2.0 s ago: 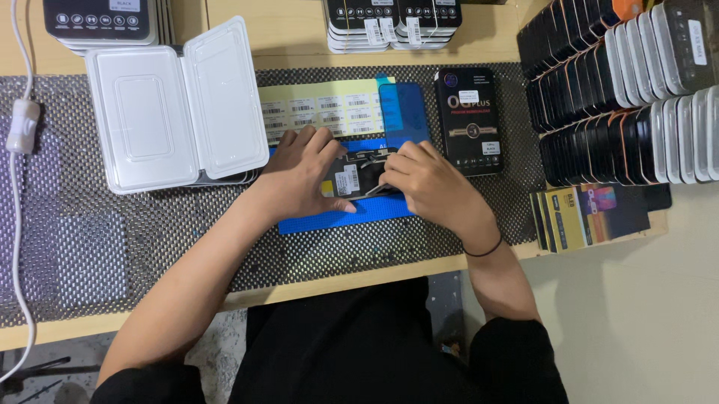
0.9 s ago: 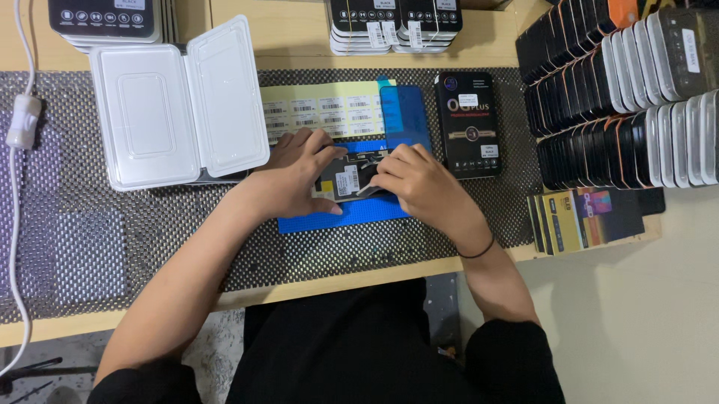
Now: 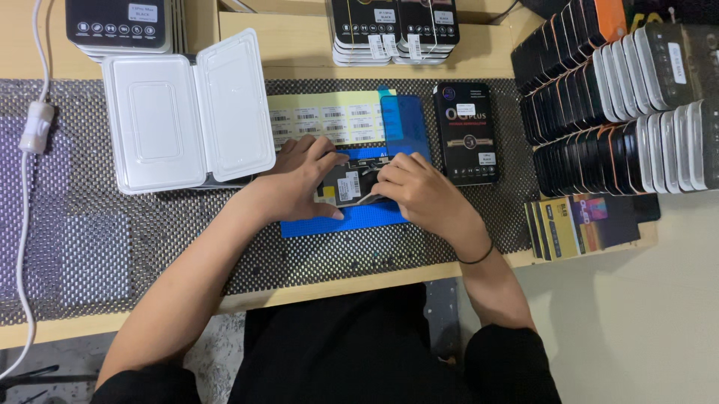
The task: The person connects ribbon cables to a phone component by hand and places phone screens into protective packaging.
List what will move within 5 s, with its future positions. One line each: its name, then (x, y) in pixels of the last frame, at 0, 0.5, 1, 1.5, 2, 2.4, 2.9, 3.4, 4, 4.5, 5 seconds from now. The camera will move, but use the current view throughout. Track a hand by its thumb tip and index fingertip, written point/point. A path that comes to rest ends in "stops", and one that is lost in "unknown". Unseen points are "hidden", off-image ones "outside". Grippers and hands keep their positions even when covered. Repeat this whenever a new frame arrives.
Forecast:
small thin grey scraper card: (368, 199) (361, 197) (368, 196) (369, 196) (361, 198) (357, 200) (358, 200) (357, 200) (347, 204) (347, 201) (352, 181)
left hand: (340, 218)/(339, 163) (339, 218)/(337, 164) (342, 187)/(341, 162) (328, 186)/(339, 165) (329, 216)/(338, 166) stops
right hand: (393, 179)/(382, 196) (383, 183)/(374, 198) (391, 182)/(383, 195) (389, 182)/(382, 195) (383, 182)/(374, 197) (379, 187)/(371, 202) (384, 185)/(372, 202) (381, 188)/(371, 202) (379, 191)/(364, 207) (373, 190)/(358, 202) (363, 184)/(355, 178)

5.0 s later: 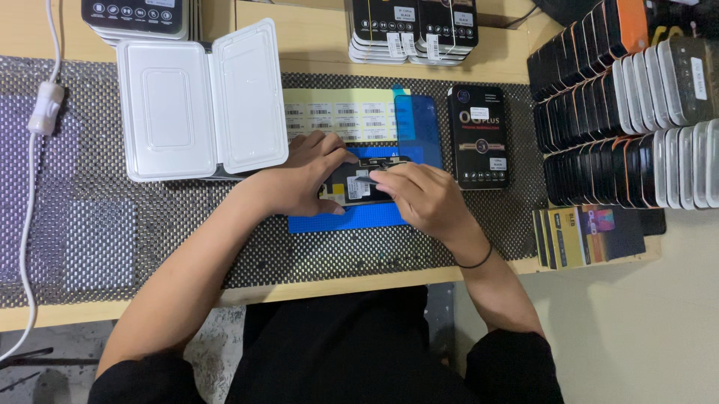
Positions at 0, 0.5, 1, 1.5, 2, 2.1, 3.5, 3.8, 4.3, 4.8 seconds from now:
small thin grey scraper card: (366, 180) (355, 184) (357, 184) (357, 183) (357, 184) (357, 188) (360, 190) (371, 192) (362, 195) (365, 195)
right hand: (377, 183)/(370, 176) (368, 187)/(360, 183) (370, 184)/(360, 184) (369, 185)/(361, 188) (368, 184)/(362, 187) (366, 190)/(365, 195) (372, 184)/(368, 193) (386, 180)/(380, 192) (391, 181)/(372, 197) (392, 180)/(375, 196)

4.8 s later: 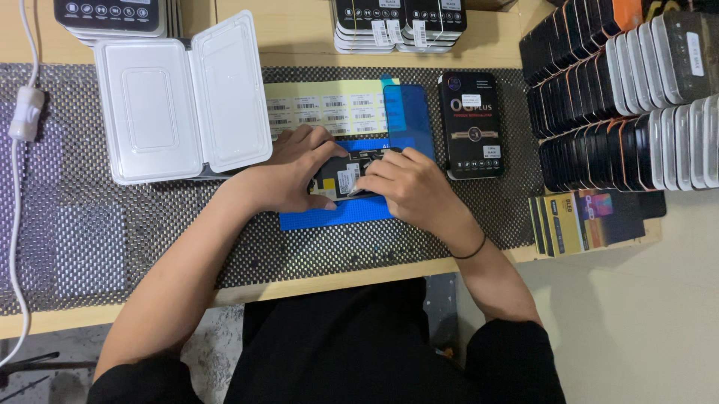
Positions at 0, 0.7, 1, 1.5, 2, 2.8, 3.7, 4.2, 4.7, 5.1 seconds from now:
small thin grey scraper card: (355, 189) (348, 182) (374, 161) (369, 177) (369, 168) (366, 173) (371, 171) (370, 170) (377, 172) (377, 172)
right hand: (382, 172)/(365, 189) (372, 174)/(353, 185) (389, 160)/(385, 162) (390, 167)/(380, 179) (392, 162)/(378, 174) (390, 166)/(379, 176) (395, 164)/(384, 174) (394, 164)/(383, 174) (402, 168)/(388, 181) (404, 167)/(392, 178)

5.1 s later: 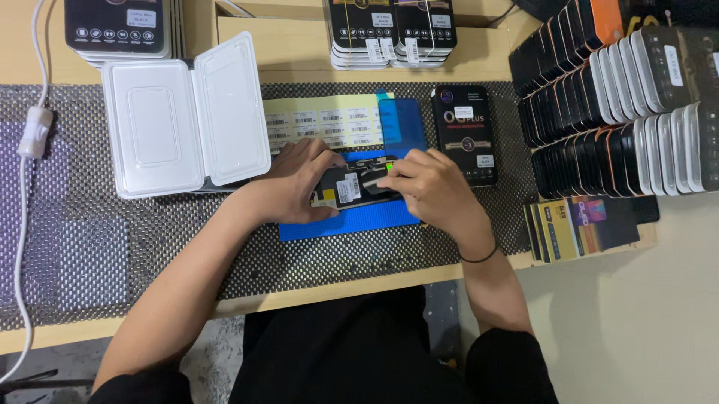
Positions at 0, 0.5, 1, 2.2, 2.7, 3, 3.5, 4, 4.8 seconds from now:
small thin grey scraper card: (374, 184) (374, 181) (377, 190) (369, 187) (354, 176) stops
right hand: (399, 178)/(388, 190) (401, 174)/(388, 187) (399, 183)/(389, 197) (393, 180)/(384, 197) (379, 175)/(364, 183) (379, 173)/(363, 184) (385, 173)/(367, 189) (384, 171)/(364, 180) (382, 175)/(369, 184)

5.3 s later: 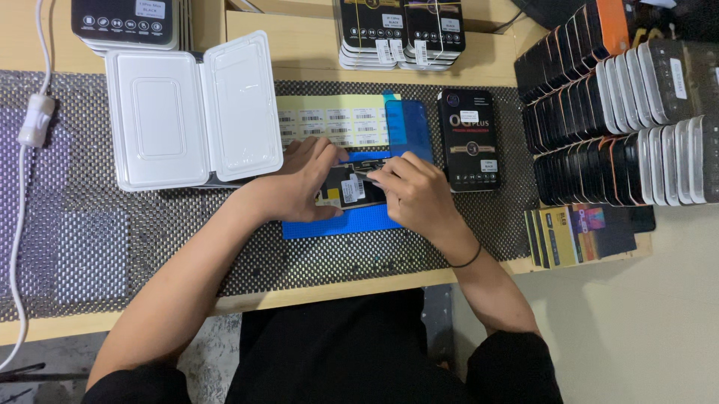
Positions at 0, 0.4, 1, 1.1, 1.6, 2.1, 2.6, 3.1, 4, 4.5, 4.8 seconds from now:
small thin grey scraper card: (365, 175) (365, 175) (358, 179) (356, 178) (356, 171) (359, 172) (360, 171) (356, 170) (357, 184) (354, 172) (350, 171)
right hand: (380, 176)/(378, 184) (380, 174)/(377, 180) (383, 176)/(369, 185) (384, 176)/(369, 183) (384, 174)/(367, 180) (386, 174)/(369, 179) (385, 175)/(372, 181) (386, 177)/(367, 180) (383, 181)/(368, 189) (382, 175)/(364, 181) (381, 173)/(360, 179)

